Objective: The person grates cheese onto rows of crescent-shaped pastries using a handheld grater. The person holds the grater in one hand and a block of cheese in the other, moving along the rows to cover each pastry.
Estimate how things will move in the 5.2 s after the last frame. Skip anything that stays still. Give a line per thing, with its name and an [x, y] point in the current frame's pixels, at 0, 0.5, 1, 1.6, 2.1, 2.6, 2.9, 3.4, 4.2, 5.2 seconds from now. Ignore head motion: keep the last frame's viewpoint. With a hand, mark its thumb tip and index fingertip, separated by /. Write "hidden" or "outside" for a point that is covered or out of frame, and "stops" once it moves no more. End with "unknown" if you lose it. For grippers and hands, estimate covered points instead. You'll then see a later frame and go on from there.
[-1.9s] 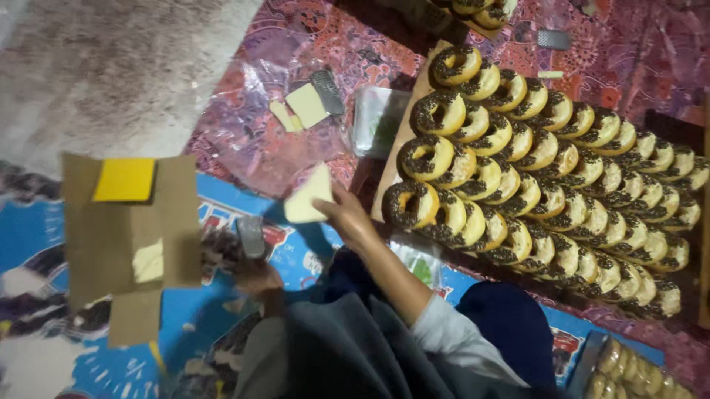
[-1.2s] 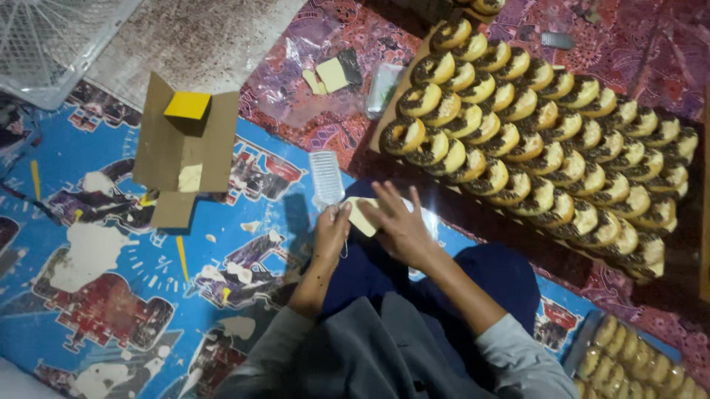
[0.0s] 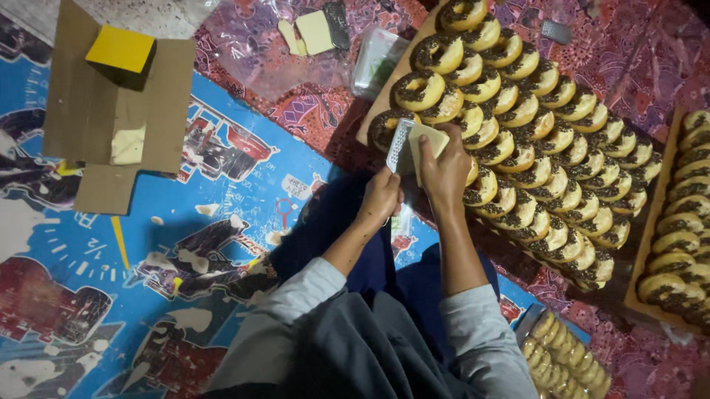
pale yellow cheese block: [427, 146] [419, 147] [411, 140] [450, 141] [443, 161] [437, 156] [467, 159] [464, 175] [473, 166] [476, 176]
small fine metal grater: [399, 145] [403, 150] [394, 160] [397, 181] [423, 161] [409, 197] [415, 200] [443, 166] [425, 212] [451, 192]
left hand: [396, 174]/[403, 176] [399, 176]/[402, 181] [395, 189]/[397, 191] [385, 214]/[392, 216] [419, 185]/[426, 174] [401, 221]/[407, 225] [402, 230]/[410, 231] [436, 198]/[443, 195] [412, 240]/[420, 241] [448, 215]/[451, 218]
right hand: [426, 136]/[440, 127] [416, 138]/[429, 126] [409, 134]/[421, 123] [452, 132]/[463, 124] [443, 150]/[453, 142] [437, 148]/[449, 140] [468, 148]/[470, 142] [466, 164]/[476, 158] [476, 156]/[478, 154] [476, 166]/[493, 162]

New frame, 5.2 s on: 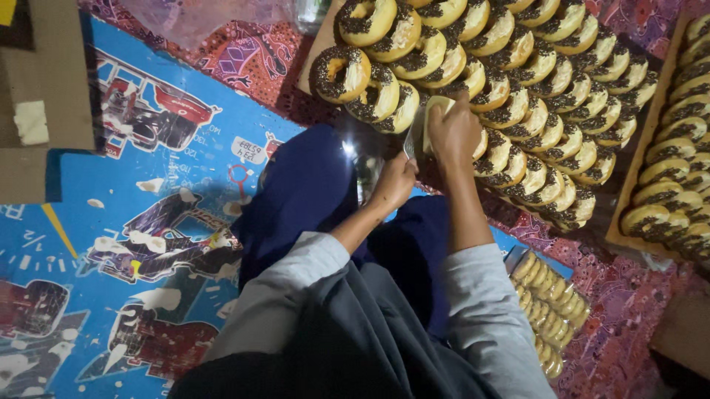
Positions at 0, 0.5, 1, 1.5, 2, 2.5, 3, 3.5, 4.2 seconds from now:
pale yellow cheese block: [437, 116] [478, 122] [463, 146] [465, 135] [493, 157] [473, 149] [515, 169] [498, 174] [508, 168]
small fine metal grater: [414, 136] [416, 167] [441, 139] [426, 182] [456, 156] [447, 170] [451, 203] [478, 164] [448, 215]
left hand: [411, 162]/[415, 165] [402, 197]/[406, 202] [434, 168]/[438, 172] [411, 211]/[414, 216] [447, 180]/[448, 191] [440, 191]/[444, 191] [432, 227]/[434, 236] [467, 190]/[473, 193] [427, 237]/[431, 243]
right hand: [436, 105]/[457, 98] [485, 107]/[486, 103] [466, 132]/[484, 123] [468, 121]/[483, 114] [499, 145]/[508, 140] [477, 138]/[495, 136] [521, 154]/[522, 150] [505, 160]/[519, 158] [516, 154]/[517, 153]

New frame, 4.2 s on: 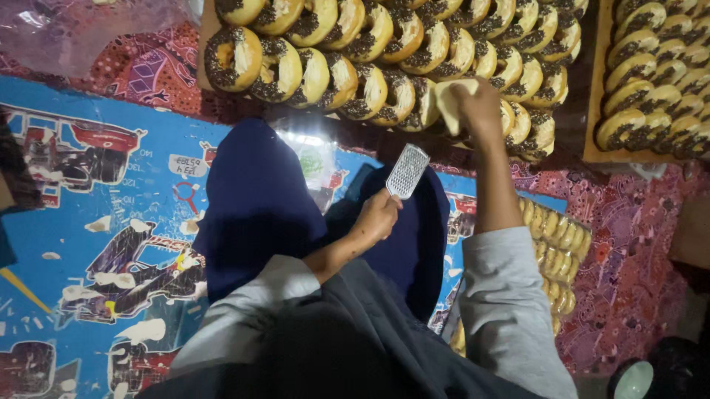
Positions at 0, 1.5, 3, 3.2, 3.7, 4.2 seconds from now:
pale yellow cheese block: [454, 102] [499, 104] [474, 141] [414, 167] [392, 180] [394, 177]
small fine metal grater: [407, 171] [438, 151] [244, 141] [164, 111] [87, 21] [107, 36]
left hand: [392, 200]/[399, 204] [433, 173]/[438, 180] [237, 190]/[235, 186] [150, 145]/[161, 153] [74, 31]/[57, 34] [118, 11]/[116, 13]
right hand: [454, 85]/[458, 83] [502, 86]/[508, 83] [491, 131]/[473, 123] [425, 154]/[409, 148] [395, 167]/[385, 161] [401, 166]/[391, 163]

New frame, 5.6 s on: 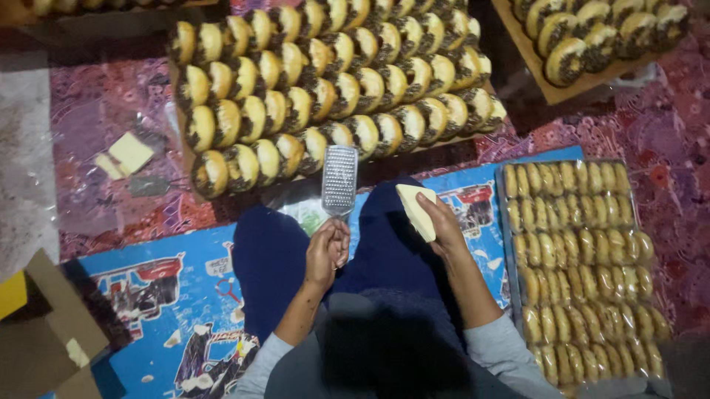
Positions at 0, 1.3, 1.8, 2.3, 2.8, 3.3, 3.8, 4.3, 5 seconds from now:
pale yellow cheese block: [417, 211] [485, 117] [486, 109] [514, 105] [507, 106] [505, 112] [539, 101] [512, 110] [561, 102]
rounded metal grater: [339, 180] [476, 123] [477, 128] [488, 142] [497, 116] [503, 145] [512, 117] [509, 120] [532, 131]
left hand: [331, 224]/[347, 230] [479, 158]/[484, 164] [482, 166]/[484, 169] [484, 181]/[492, 194] [502, 151]/[508, 160] [500, 187]/[504, 198] [510, 155]/[519, 167] [512, 155]/[514, 164] [518, 170]/[523, 180]
right hand: [422, 197]/[413, 197] [485, 112]/[492, 108] [482, 108]/[491, 101] [510, 93]/[518, 85] [504, 104]/[512, 95] [506, 99]/[515, 84] [536, 90]/[543, 81] [514, 100]/[524, 90] [558, 88]/[563, 87]

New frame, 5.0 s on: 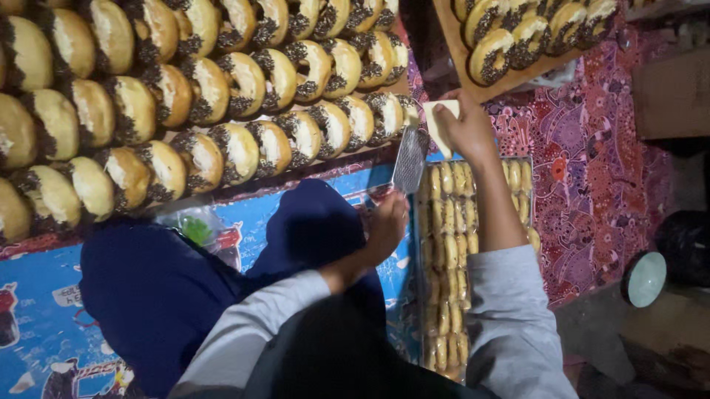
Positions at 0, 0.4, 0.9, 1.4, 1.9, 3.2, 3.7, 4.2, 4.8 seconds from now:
pale yellow cheese block: [442, 124] [422, 129] [411, 114] [429, 125] [405, 129] [108, 279] [117, 282] outside hidden
rounded metal grater: [409, 160] [410, 125] [400, 137] [403, 165] [373, 160] outside outside hidden hidden
left hand: [400, 196]/[406, 206] [409, 162]/[413, 175] [398, 176]/[399, 186] [383, 204]/[383, 211] [362, 199]/[373, 206] outside outside outside [64, 26]/[66, 25]
right hand: [438, 108]/[444, 102] [421, 118]/[432, 109] [410, 99]/[425, 92] [437, 110]/[432, 111] [411, 113]/[409, 112] [88, 280]/[91, 255] [97, 282]/[95, 255] outside outside

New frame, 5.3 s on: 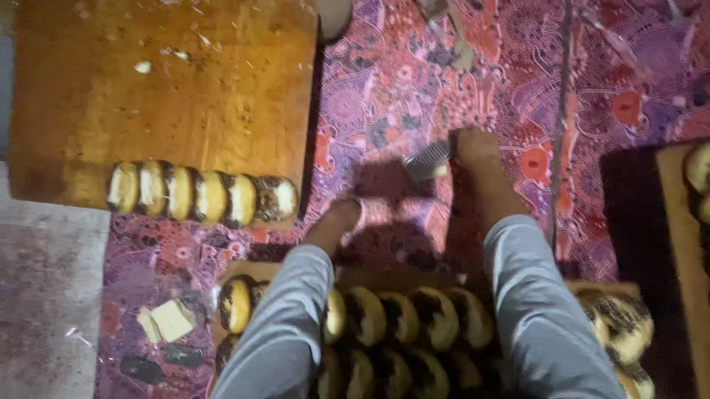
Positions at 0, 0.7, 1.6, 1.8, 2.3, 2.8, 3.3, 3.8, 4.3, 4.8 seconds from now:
pale yellow cheese block: hidden [384, 304] outside outside outside [279, 369] [282, 363] [303, 326] [312, 354] [318, 329]
wide-rimmed metal grater: [427, 160] [295, 190] outside outside [255, 386] [283, 352] [276, 365] [280, 384] [302, 372] [298, 372]
left hand: [349, 212]/[350, 207] [324, 241]/[351, 232] outside outside outside [308, 376]/[301, 367] [305, 382]/[296, 377] [308, 396]/[299, 392] [326, 386]/[315, 376] [325, 382]/[315, 378]
right hand: [454, 145]/[458, 139] [334, 262]/[329, 249] outside outside outside/[316, 388] [263, 365]/[283, 349] [272, 359]/[276, 339] [290, 318]/[303, 301] [294, 353]/[311, 329] [305, 324]/[319, 306]

